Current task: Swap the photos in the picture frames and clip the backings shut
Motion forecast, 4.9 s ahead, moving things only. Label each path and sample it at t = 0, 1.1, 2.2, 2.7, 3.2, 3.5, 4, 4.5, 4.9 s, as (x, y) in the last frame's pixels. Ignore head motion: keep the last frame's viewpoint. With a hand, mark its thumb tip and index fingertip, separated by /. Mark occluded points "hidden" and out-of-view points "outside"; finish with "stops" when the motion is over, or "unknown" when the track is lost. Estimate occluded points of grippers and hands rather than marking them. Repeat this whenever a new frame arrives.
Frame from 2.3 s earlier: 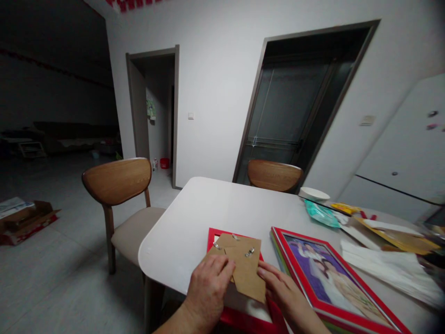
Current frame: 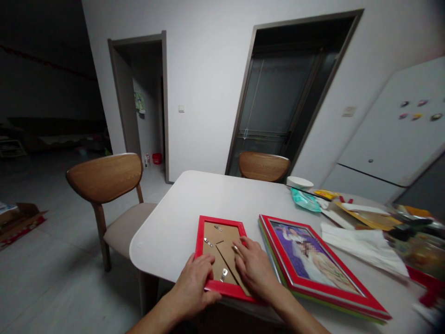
brown backing board with clips and stand: (222, 253) (221, 256) (226, 249) (215, 260) (222, 258) hidden hidden hidden hidden
red picture frame: (223, 255) (217, 259) (216, 259) (216, 257) (221, 260) (265, 249) (358, 256) (319, 251) (246, 204)
photo of couple in red dress and dark suit: hidden hidden hidden hidden hidden (234, 236) (324, 249) (302, 247) (237, 206)
stack of frames with purple wedding photo: (311, 258) (311, 258) (311, 258) (311, 258) (311, 258) (311, 258) (311, 258) (297, 270) (236, 227)
left hand: (218, 301)/(216, 282) (220, 308)/(215, 285) (218, 311)/(214, 287) (216, 319)/(212, 293) (219, 300)/(225, 281) (233, 248)/(230, 243) (311, 281)/(304, 260) (286, 291)/(274, 250) (219, 228)/(219, 209)
right hand: (238, 256)/(232, 245) (241, 255)/(236, 255) (206, 248)/(204, 254) (217, 228)/(219, 232) (245, 227)/(241, 225) (242, 248)/(233, 240) (346, 246)/(333, 231) (342, 269)/(324, 259) (254, 217)/(247, 213)

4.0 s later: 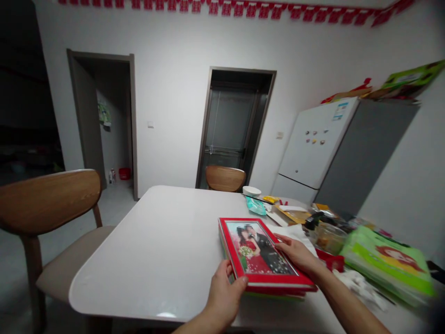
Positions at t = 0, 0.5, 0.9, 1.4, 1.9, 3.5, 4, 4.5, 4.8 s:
red picture frame: (257, 249) (241, 250) (190, 218) (169, 220) (169, 220) (202, 241) (187, 281) (187, 277) (186, 284)
photo of couple in red dress and dark suit: (257, 248) (244, 250) (196, 220) (186, 216) (186, 216) (208, 249) hidden hidden hidden
stack of frames with purple wedding photo: (268, 290) (242, 272) (194, 240) (186, 220) stops
left hand: (247, 279)/(243, 261) (234, 295)/(225, 257) (180, 245)/(180, 225) (169, 215)/(161, 203) (197, 207)/(184, 183) (202, 244)/(198, 223) (175, 286)/(173, 255) (164, 287)/(166, 259) (164, 290)/(166, 261)
right hand: (273, 243)/(267, 232) (271, 263)/(262, 257) (211, 228)/(207, 225) (210, 211)/(217, 196) (200, 207)/(200, 187) (215, 251)/(223, 231) unknown

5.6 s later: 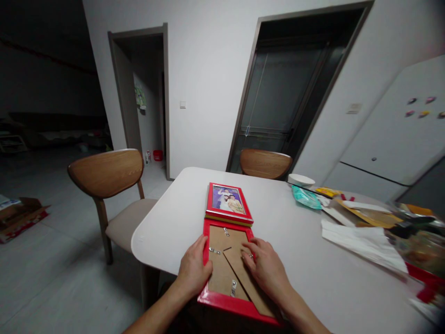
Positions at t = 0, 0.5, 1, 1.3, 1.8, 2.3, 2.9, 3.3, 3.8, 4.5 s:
brown backing board with clips and stand: (227, 260) (222, 266) (225, 261) (226, 256) (230, 260) (224, 248) (180, 249) (172, 247) stops
red picture frame: (229, 262) (230, 262) (230, 262) (231, 261) (232, 263) (236, 292) (240, 264) (247, 262) (248, 266) (246, 271)
photo of couple in red dress and dark suit: hidden hidden hidden hidden hidden hidden (240, 264) (245, 256) (208, 252) (212, 257)
left hand: (206, 261)/(208, 236) (206, 261)/(207, 237) (207, 260)/(210, 236) (208, 260)/(209, 236) (209, 260)/(210, 238) (211, 246)/(211, 240) (169, 239)/(168, 226) (244, 287)/(235, 243) (195, 257)/(195, 235) (204, 293)/(215, 261)
right hand: (242, 252)/(240, 247) (221, 238)/(219, 238) (228, 235)/(224, 230) (238, 282)/(226, 269) (238, 273)/(235, 256) (233, 258)/(228, 242) (264, 257)/(262, 241) (267, 245)/(269, 228) (270, 253)/(269, 241) (264, 256)/(263, 247)

